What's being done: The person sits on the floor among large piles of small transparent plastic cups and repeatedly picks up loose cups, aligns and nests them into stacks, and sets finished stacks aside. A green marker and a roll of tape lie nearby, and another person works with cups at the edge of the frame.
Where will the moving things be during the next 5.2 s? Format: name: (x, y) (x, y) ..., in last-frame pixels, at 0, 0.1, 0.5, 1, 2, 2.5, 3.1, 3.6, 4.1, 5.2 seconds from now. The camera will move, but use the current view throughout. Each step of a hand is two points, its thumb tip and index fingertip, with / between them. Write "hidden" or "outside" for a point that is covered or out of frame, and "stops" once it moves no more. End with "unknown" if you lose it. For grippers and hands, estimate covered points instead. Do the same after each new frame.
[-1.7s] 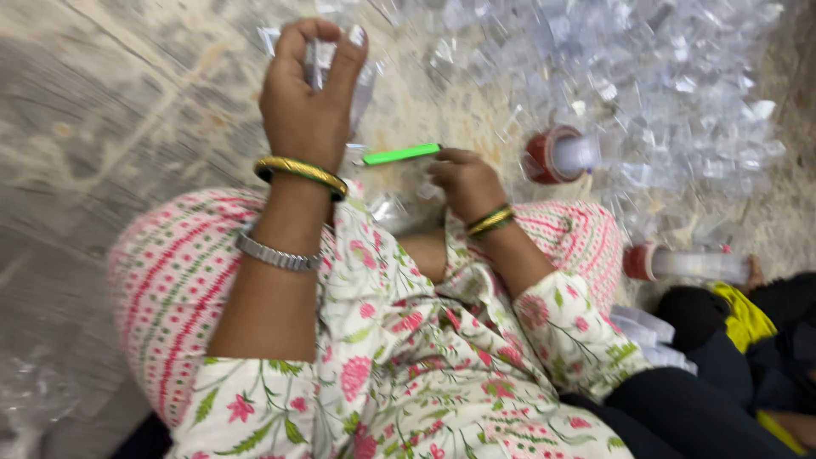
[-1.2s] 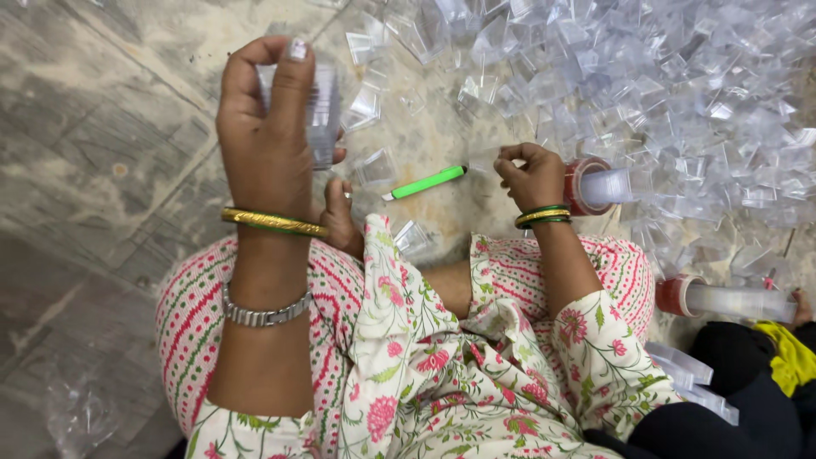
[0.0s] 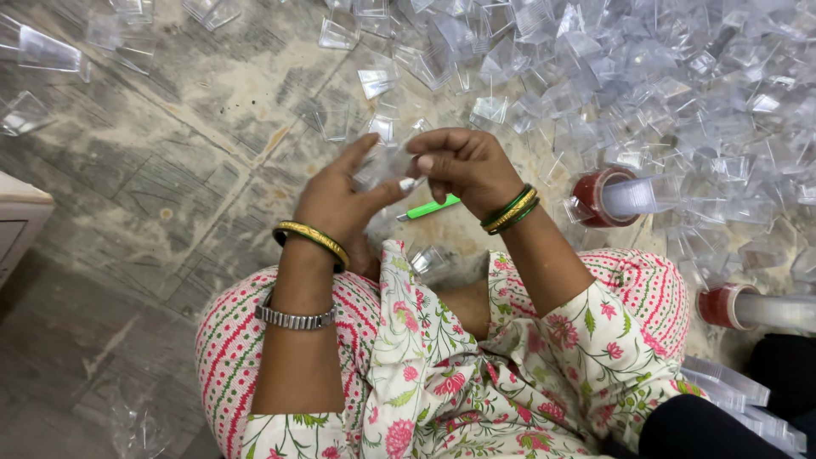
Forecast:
stack of clear plastic cups: (380, 189) (375, 182) (334, 153) (340, 164) (316, 150) (367, 190) (354, 181) (355, 178) (357, 185) (376, 216)
clear plastic cup: hidden hidden hidden hidden hidden hidden (469, 125) (469, 125) (471, 128) (460, 150)
left hand: (396, 192)/(374, 145) (397, 161)/(378, 120) (321, 108)/(310, 99) (328, 113)/(324, 101) (268, 105)/(281, 99) (385, 183)/(348, 130) (344, 130)/(341, 125) (345, 124)/(340, 119) (351, 132)/(343, 126) (384, 163)/(380, 169)
right hand: (430, 165)/(418, 151) (412, 154)/(394, 150) (386, 174)/(367, 141) (483, 180)/(483, 176) (417, 151)/(413, 149) (405, 161)/(388, 162) (487, 119)/(486, 99) (449, 165)/(450, 155) (486, 123)/(489, 115) (486, 148)/(475, 141)

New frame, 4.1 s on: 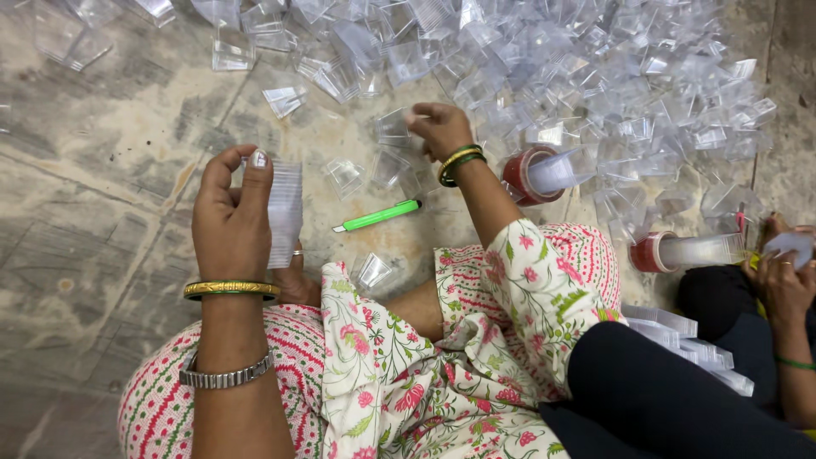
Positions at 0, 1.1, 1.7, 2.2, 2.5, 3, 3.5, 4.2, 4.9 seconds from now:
stack of clear plastic cups: (283, 210) (311, 237) (337, 235) (327, 193) (265, 183) (264, 187) (283, 185) (315, 202) (306, 187)
clear plastic cup: (398, 126) (388, 153) (388, 178) hidden hidden hidden hidden hidden hidden
left hand: (262, 157)/(256, 151) (307, 182)/(307, 187) (351, 201)/(360, 185) (314, 154)/(312, 123) (228, 140)/(230, 121) (227, 145)/(225, 128) (256, 152)/(246, 132) (321, 173)/(284, 131) (236, 142)/(296, 129)
right hand: (411, 120)/(413, 111) (413, 147)/(401, 141) (408, 180)/(398, 163) (471, 125)/(467, 123) (460, 165)/(458, 163) (409, 94)/(402, 72) (353, 69)/(335, 56) (337, 144)/(329, 150) (406, 129)/(404, 113)

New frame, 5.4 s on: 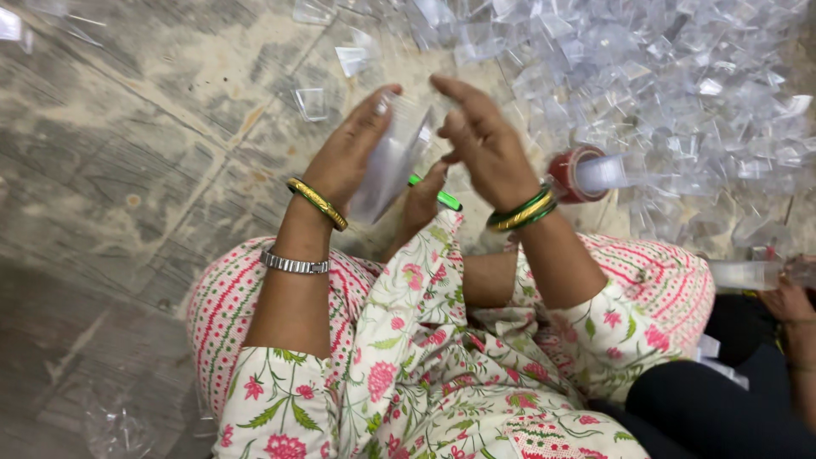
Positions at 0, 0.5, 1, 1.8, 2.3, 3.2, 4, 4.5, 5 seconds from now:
stack of clear plastic cups: (393, 159) (517, 200) (790, 195) hidden hidden hidden hidden hidden hidden
left hand: (387, 108)/(401, 89) (292, 87)/(349, 83) (258, 95)/(297, 105) (261, 113)/(286, 116) (260, 149)/(254, 137) (314, 154)/(291, 140) (337, 152)/(317, 135) (368, 153)/(354, 131) (401, 274)/(374, 257)
right hand: (451, 110)/(440, 68) (573, 155)/(518, 129) (797, 183)/outside (619, 261)/(630, 250) (652, 113)/(645, 106) outside outside/(551, 3) (460, 63)/(467, 34) (411, 218)/(412, 211)

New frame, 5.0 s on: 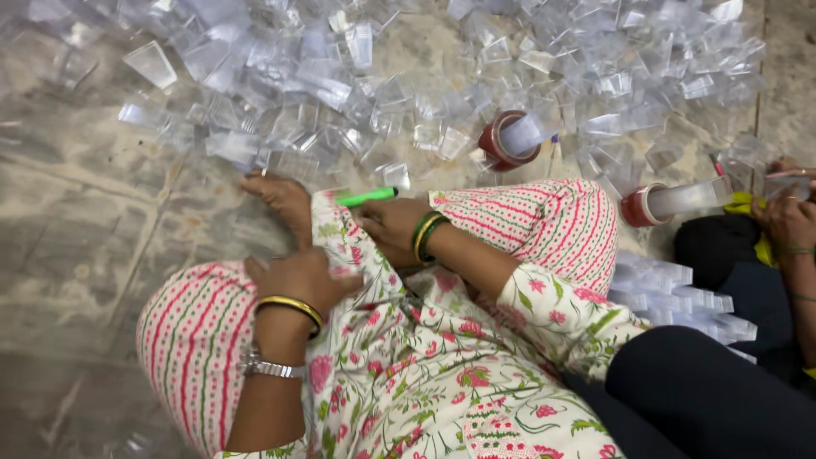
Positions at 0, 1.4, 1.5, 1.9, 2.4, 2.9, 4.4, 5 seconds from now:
stack of clear plastic cups: hidden hidden hidden hidden (388, 182) (382, 228) (341, 231) (340, 234)
left hand: (355, 279)/(327, 269) (247, 267)/(215, 252) (257, 241)/(228, 222) (318, 203)/(290, 186) (354, 219)/(329, 184) (397, 239)/(388, 200) (333, 195)/(342, 205) (334, 200)/(337, 207)
right hand: (356, 224)/(361, 217) (388, 261)/(391, 255) (350, 202)/(349, 198) (340, 173)/(337, 151) (394, 163)/(391, 157) (404, 193)/(398, 195) (417, 150)/(413, 139) (443, 170)/(448, 163)

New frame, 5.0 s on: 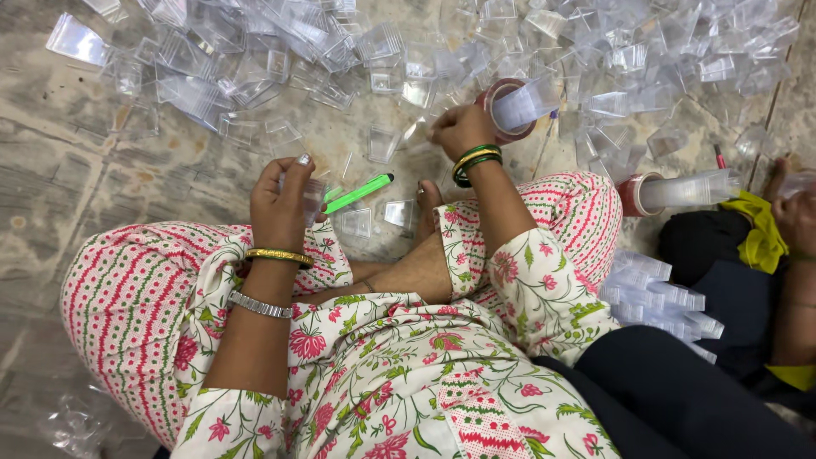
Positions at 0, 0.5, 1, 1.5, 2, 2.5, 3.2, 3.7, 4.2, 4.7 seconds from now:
stack of clear plastic cups: (310, 198) (314, 203) (327, 195) (327, 197) (328, 202) (329, 202) (346, 192) (348, 193) (324, 190) (326, 199)
few nested clear plastic cups: (379, 45) (379, 45) (379, 45) (379, 45) (379, 45) (375, 89) (368, 169) (375, 162) hidden hidden
left hand: (304, 161)/(308, 168) (315, 166)/(316, 174) (360, 194)/(336, 169) (323, 165)/(323, 167) (316, 163)/(325, 173) (331, 171)/(324, 166) (367, 194)/(355, 152) (362, 192)/(356, 156) (321, 162)/(306, 145) (326, 167)/(321, 164)
right hand: (433, 135)/(438, 128) (392, 152)/(386, 133) (390, 167)/(381, 157) (408, 113)/(396, 86) (400, 67)/(386, 3) (414, 100)/(406, 78) (387, 173)/(375, 165) (406, 158)/(392, 153) (475, 124)/(473, 122) (417, 120)/(424, 111)

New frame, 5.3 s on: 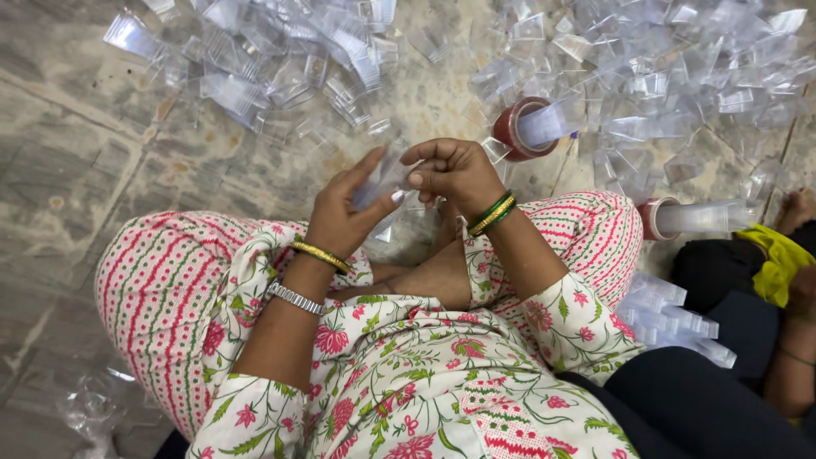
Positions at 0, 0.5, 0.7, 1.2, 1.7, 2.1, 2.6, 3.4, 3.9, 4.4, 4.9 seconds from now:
stack of clear plastic cups: (372, 191) (372, 194) (369, 195) (362, 196) (359, 193) (341, 183) (347, 179) (350, 180) (364, 188) (350, 176) (336, 179)
clear plastic cup: (399, 168) (421, 158) (429, 154) (552, 116) (573, 110) hidden hidden hidden hidden hidden hidden
left hand: (395, 197)/(380, 149) (387, 191)/(377, 152) (383, 190)/(373, 153) (371, 188)/(361, 151) (370, 182)/(357, 146) (350, 168)/(328, 135) (350, 166)/(325, 134) (356, 163)/(331, 137) (381, 187)/(355, 147) (366, 173)/(336, 134) (322, 155)/(306, 122)
right hand: (414, 177)/(408, 160) (449, 168)/(427, 149) (455, 162)/(432, 143) (562, 110)/(566, 92) (585, 87)/(594, 76) (448, 112)/(444, 104) (422, 114)/(418, 101) (388, 168)/(389, 154) (399, 164)/(386, 162) (349, 90)/(348, 100) (334, 95)/(316, 69)

